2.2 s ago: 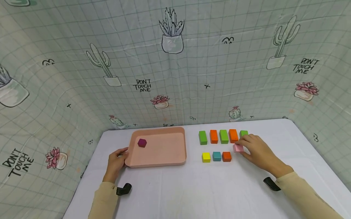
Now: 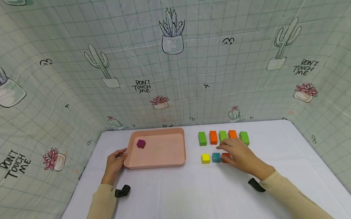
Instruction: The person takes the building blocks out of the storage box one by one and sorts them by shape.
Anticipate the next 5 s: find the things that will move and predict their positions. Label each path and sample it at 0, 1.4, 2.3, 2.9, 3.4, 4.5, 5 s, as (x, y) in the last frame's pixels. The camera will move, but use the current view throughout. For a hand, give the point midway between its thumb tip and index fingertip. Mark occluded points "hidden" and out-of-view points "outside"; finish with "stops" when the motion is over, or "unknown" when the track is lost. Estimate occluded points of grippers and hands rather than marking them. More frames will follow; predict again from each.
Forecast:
purple cube block: (141, 144) (141, 144) (141, 144) (141, 144) (143, 147) (175, 134) (209, 136)
right hand: (220, 152) (159, 139) (149, 140) (145, 142) (145, 145) (175, 134) (210, 136)

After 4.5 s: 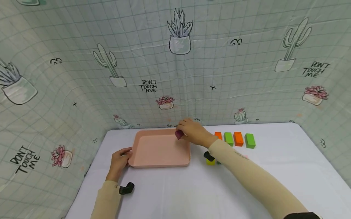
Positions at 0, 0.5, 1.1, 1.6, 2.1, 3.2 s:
purple cube block: (179, 134) (214, 137) (245, 146) (256, 157) (256, 160) (256, 160)
right hand: (180, 135) (215, 138) (246, 146) (255, 156) stops

